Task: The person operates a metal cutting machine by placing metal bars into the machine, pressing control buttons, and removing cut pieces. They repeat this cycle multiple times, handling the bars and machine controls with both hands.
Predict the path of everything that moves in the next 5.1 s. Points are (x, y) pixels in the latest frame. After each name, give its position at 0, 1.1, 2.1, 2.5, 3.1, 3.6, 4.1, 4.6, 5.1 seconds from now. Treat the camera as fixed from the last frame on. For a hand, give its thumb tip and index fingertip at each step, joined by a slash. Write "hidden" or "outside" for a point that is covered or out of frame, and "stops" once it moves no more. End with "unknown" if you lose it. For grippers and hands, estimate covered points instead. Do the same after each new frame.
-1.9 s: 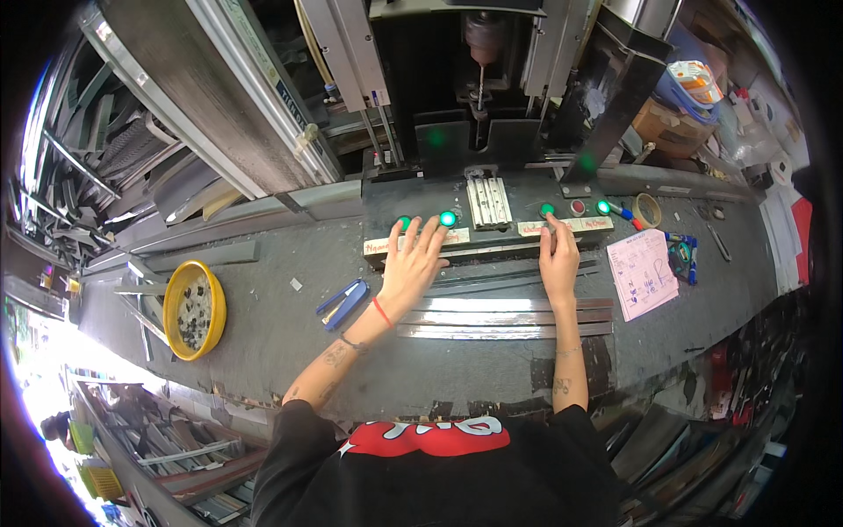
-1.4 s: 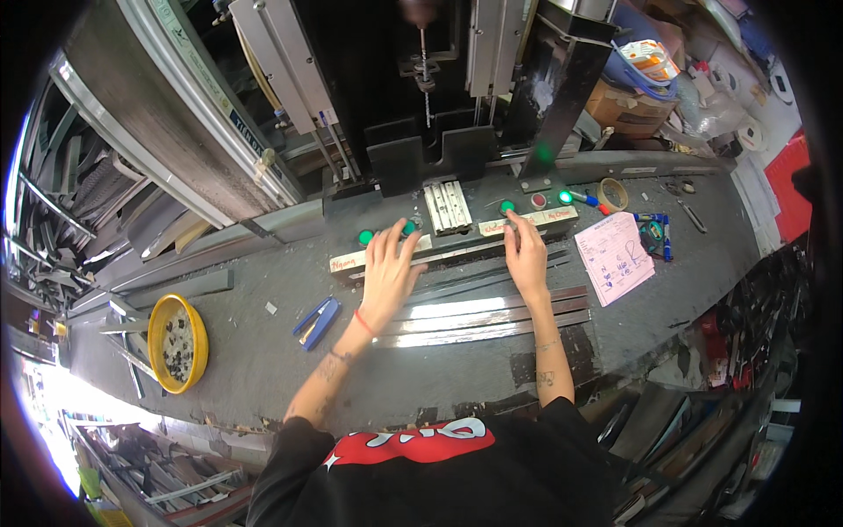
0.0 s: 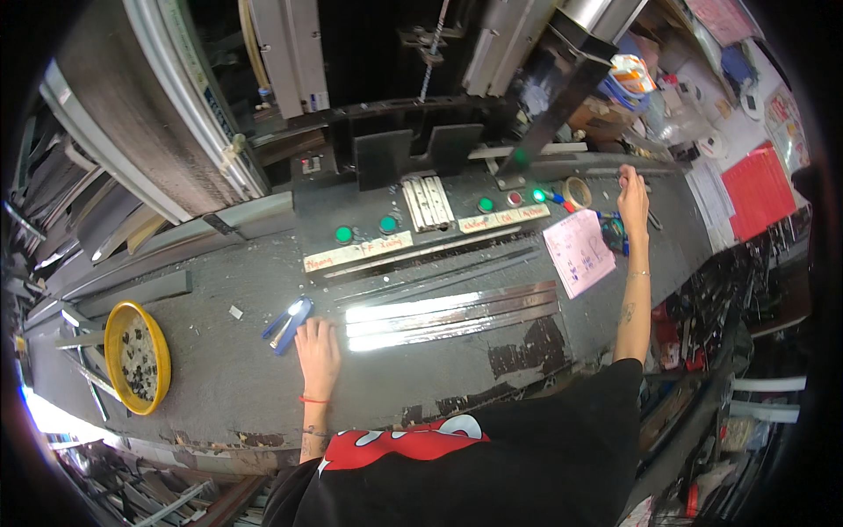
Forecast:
grey metal bar: (609, 173) (614, 216) (603, 289) (601, 263) stops
bundle of shiny metal strips: (439, 275) (439, 275) (439, 275) (439, 275) (439, 275) (439, 275) (439, 275) (443, 271) (375, 261)
left hand: (332, 331)/(332, 325) (335, 327)/(333, 322) (332, 319)/(332, 312) (318, 319)/(319, 313) (321, 319)/(321, 312) (317, 318)/(317, 314) (315, 319)/(315, 315) (413, 288)/(407, 274) (296, 289)/(299, 268)
right hand: (624, 182)/(622, 168) (640, 243)/(644, 234) (630, 319)/(632, 312) (620, 285)/(625, 274) (607, 311)/(607, 303) (608, 314)/(608, 307) stops

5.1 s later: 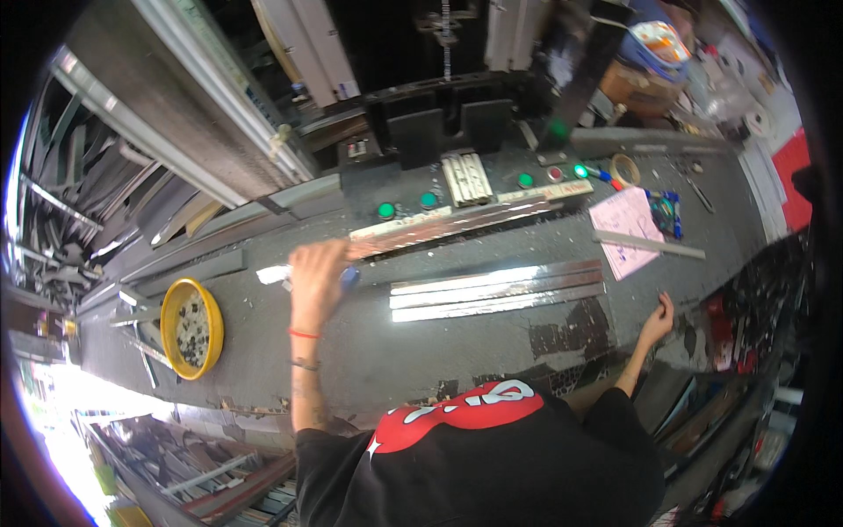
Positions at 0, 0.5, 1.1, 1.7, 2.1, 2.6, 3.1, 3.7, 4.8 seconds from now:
bundle of shiny metal strips: (415, 235) (299, 184) (362, 175) (382, 167) (383, 167) (382, 167) (389, 166) (387, 163) (371, 161)
left hand: (341, 263)/(344, 243) (252, 208)/(253, 190) (335, 191)/(335, 174) (349, 188)/(347, 172) (351, 189)/(348, 172) (351, 188)/(347, 170) (367, 186)/(361, 167) (368, 176)/(363, 165) (356, 172)/(353, 163)
right hand: (662, 305)/(661, 296) (666, 314)/(667, 303) (556, 226)/(548, 218) (395, 255)/(384, 235) (396, 248)/(388, 221) (401, 244)/(398, 224) (407, 235)/(402, 225) (395, 222)/(393, 216) (377, 218)/(384, 213)

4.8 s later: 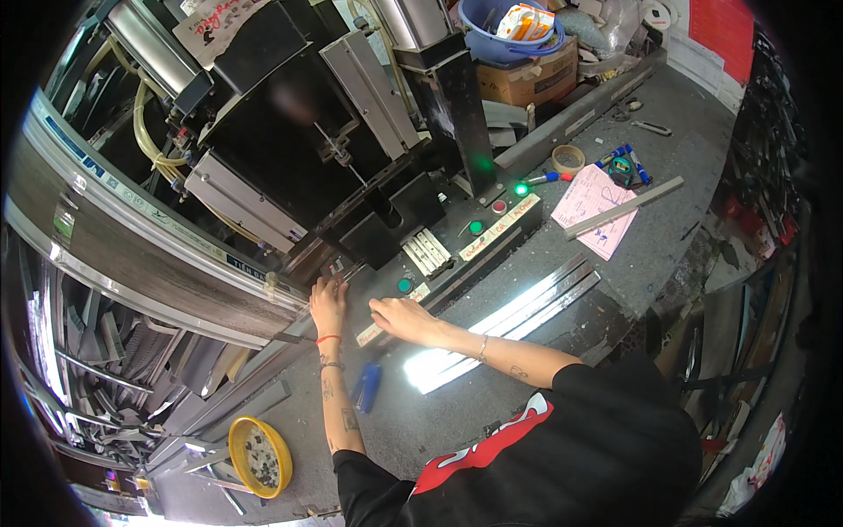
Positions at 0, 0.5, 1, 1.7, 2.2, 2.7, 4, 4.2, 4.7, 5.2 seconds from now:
bundle of shiny metal strips: (353, 270) (350, 273) (340, 282) stops
left hand: (345, 284)/(340, 278) (344, 284)/(331, 271) (408, 389)/(406, 381) (469, 372)/(468, 369) (470, 372)/(468, 370) (470, 382)/(469, 376) (460, 385)/(460, 380) (459, 386)/(460, 380) (457, 387)/(460, 380) (456, 394)/(462, 381)
right hand: (374, 316)/(379, 309) (371, 316)/(378, 311) (410, 306)/(412, 281) (491, 221)/(488, 204) (487, 224)/(486, 211) (480, 230)/(486, 218) (485, 231)/(485, 229) stops

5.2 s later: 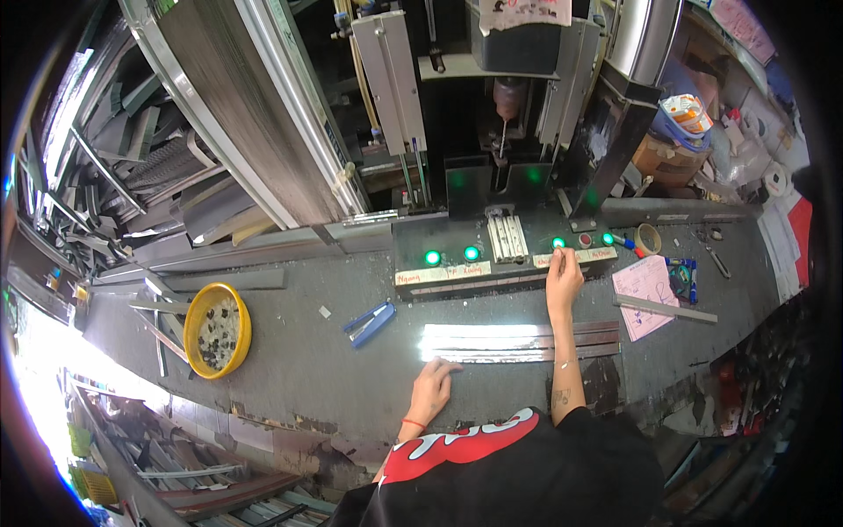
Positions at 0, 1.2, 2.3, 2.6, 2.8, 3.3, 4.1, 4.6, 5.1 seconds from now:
bundle of shiny metal strips: (411, 212) (411, 212) (411, 212) (411, 212) (411, 212) (411, 212) (411, 212) (423, 213) (428, 216)
left hand: (445, 376)/(458, 367) (444, 375)/(456, 369) (438, 377)/(451, 370) (435, 374)/(447, 369) (420, 351)/(427, 340) (437, 291)/(430, 258) (468, 290)/(477, 261) (393, 237)/(381, 223) (369, 229)/(347, 219)

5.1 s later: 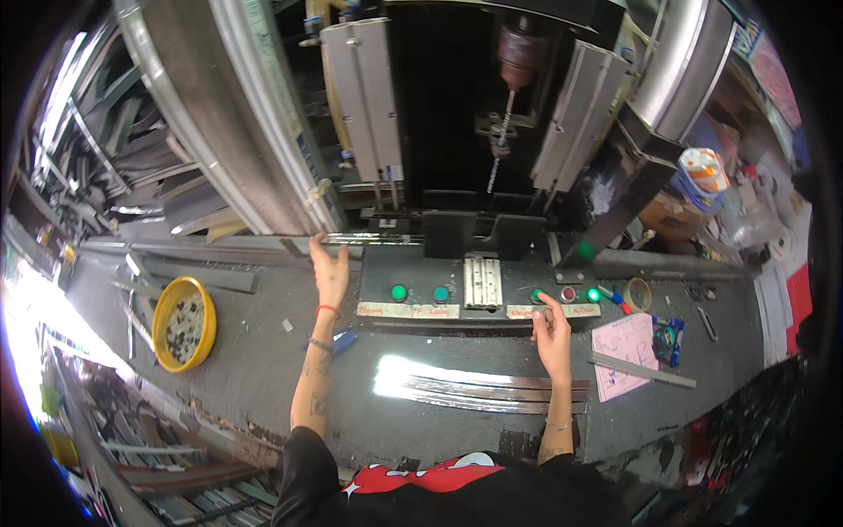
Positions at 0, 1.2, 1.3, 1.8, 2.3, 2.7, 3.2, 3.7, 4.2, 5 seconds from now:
bundle of shiny metal strips: (408, 240) (511, 249) (513, 249) (514, 249) (513, 251) (532, 249) hidden hidden hidden hidden
left hand: (344, 246)/(323, 232) (420, 260)/(419, 242) (422, 258)/(422, 241) (423, 259)/(423, 243) (422, 261)/(422, 243) (425, 287)/(419, 271) (421, 324)/(422, 304) (441, 320)/(457, 297) (509, 440)/(522, 428) (507, 445)/(513, 437)
right hand: (538, 312)/(539, 295) (632, 250)/(627, 249) (634, 250)/(629, 249) (634, 251)/(626, 255) (633, 252)/(626, 257) (642, 256)/(640, 250) (637, 279)/(638, 266) (546, 302)/(548, 294) stops

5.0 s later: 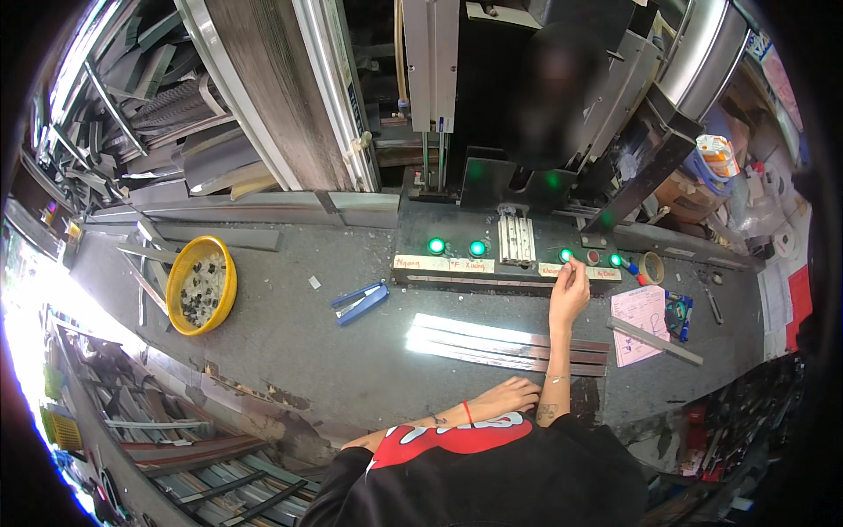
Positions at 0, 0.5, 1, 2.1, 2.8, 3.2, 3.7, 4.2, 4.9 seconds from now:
left hand: (529, 408)/(535, 400) (529, 408)/(535, 400) (530, 408)/(535, 402) (532, 407)/(537, 402) (446, 277)/(447, 249) (444, 275)/(446, 249) (445, 278)/(447, 246) (447, 278)/(449, 246) (455, 280)/(464, 243)

